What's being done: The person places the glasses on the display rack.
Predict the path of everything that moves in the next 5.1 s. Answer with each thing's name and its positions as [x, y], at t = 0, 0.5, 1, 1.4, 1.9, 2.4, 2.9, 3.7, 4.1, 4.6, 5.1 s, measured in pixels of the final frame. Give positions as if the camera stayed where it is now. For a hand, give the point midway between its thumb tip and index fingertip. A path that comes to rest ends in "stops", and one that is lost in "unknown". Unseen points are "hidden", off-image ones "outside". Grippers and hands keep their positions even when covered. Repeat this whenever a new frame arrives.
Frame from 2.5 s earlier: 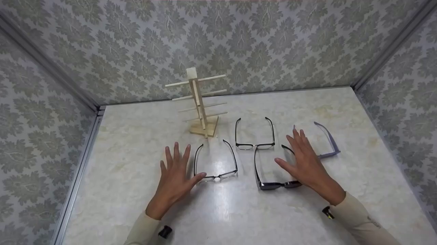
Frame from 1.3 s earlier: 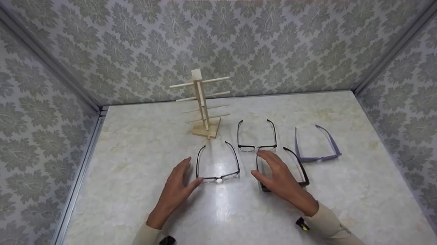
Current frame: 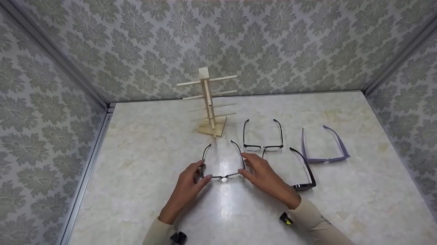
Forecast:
thin dark-framed clear glasses: [224, 177] [224, 177] [224, 177] [224, 175] [223, 172] [223, 170] [223, 166] [225, 160] stops
left hand: [205, 167] [205, 166] [204, 166] [204, 165] [202, 161] [201, 160] [201, 157] [203, 151] [202, 148] stops
right hand: [236, 161] [234, 164] [233, 166] [235, 162] [236, 158] [236, 156] [237, 152] [238, 146] stops

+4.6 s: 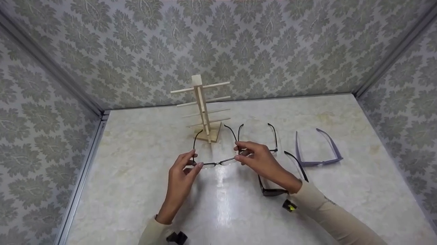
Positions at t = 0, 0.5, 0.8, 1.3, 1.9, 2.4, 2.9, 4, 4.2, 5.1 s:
thin dark-framed clear glasses: [218, 163] [218, 163] [218, 163] [216, 158] [213, 152] [210, 149] [208, 144] [209, 140] stops
left hand: [196, 155] [195, 154] [196, 153] [195, 149] [191, 144] [189, 140] [187, 135] stops
right hand: [230, 149] [230, 149] [230, 148] [229, 143] [225, 138] [222, 134] [221, 130] [221, 126] stops

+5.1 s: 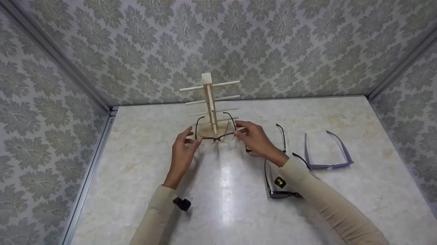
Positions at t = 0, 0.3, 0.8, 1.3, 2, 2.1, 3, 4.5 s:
left hand: [193, 131] [190, 137] [200, 150] [217, 161] [232, 166] [234, 167] [246, 171] [263, 178]
right hand: [230, 125] [237, 131] [249, 136] [262, 147] [278, 156] [281, 157] [299, 165] [306, 176]

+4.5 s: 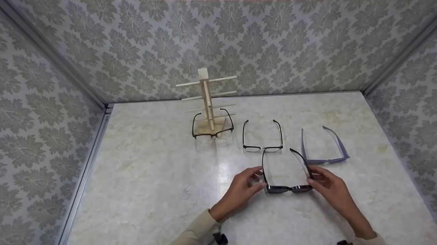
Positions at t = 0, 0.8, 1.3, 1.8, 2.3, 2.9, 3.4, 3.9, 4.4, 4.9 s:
black sunglasses: [290, 189] [290, 189] [286, 191] [286, 193] [281, 191] [272, 187] [264, 183] [257, 179] [252, 178] [246, 177]
left hand: [261, 174] [264, 176] [262, 178] [261, 180] [257, 177] [247, 172] [237, 167] [230, 166] [225, 164] [218, 165]
right hand: [303, 171] [303, 171] [300, 173] [300, 176] [297, 175] [288, 172] [279, 168] [273, 165] [268, 163] [262, 162]

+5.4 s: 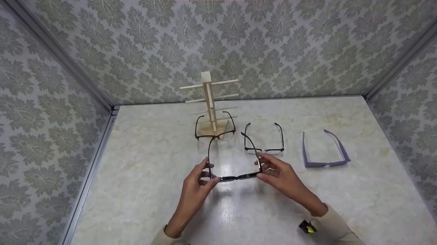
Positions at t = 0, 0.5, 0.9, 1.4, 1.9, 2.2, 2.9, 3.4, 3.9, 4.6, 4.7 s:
black sunglasses: [237, 178] [231, 174] [228, 170] [227, 163] [226, 158] [226, 157] [223, 151] [223, 148] [221, 143] [219, 136] [219, 136]
left hand: [211, 166] [204, 163] [202, 159] [201, 152] [201, 147] [200, 146] [197, 140] [197, 136] [195, 132] [194, 125] [193, 125]
right hand: [252, 163] [247, 160] [245, 155] [244, 149] [245, 145] [244, 144] [241, 139] [241, 136] [239, 131] [236, 125] [235, 125]

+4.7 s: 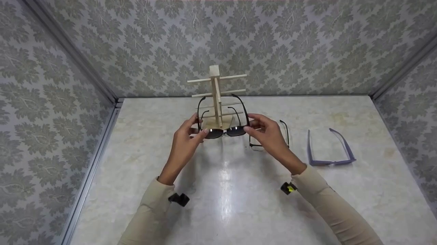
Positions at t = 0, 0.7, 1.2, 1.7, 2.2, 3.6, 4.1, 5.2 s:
black sunglasses: [225, 131] [225, 128] [224, 125] [225, 122] [223, 121] [220, 122] stops
left hand: [199, 119] [199, 116] [200, 115] [200, 111] [198, 110] [197, 111] [197, 111] [196, 129]
right hand: [241, 121] [241, 117] [242, 114] [241, 111] [239, 110] [234, 114] [234, 114] [246, 121]

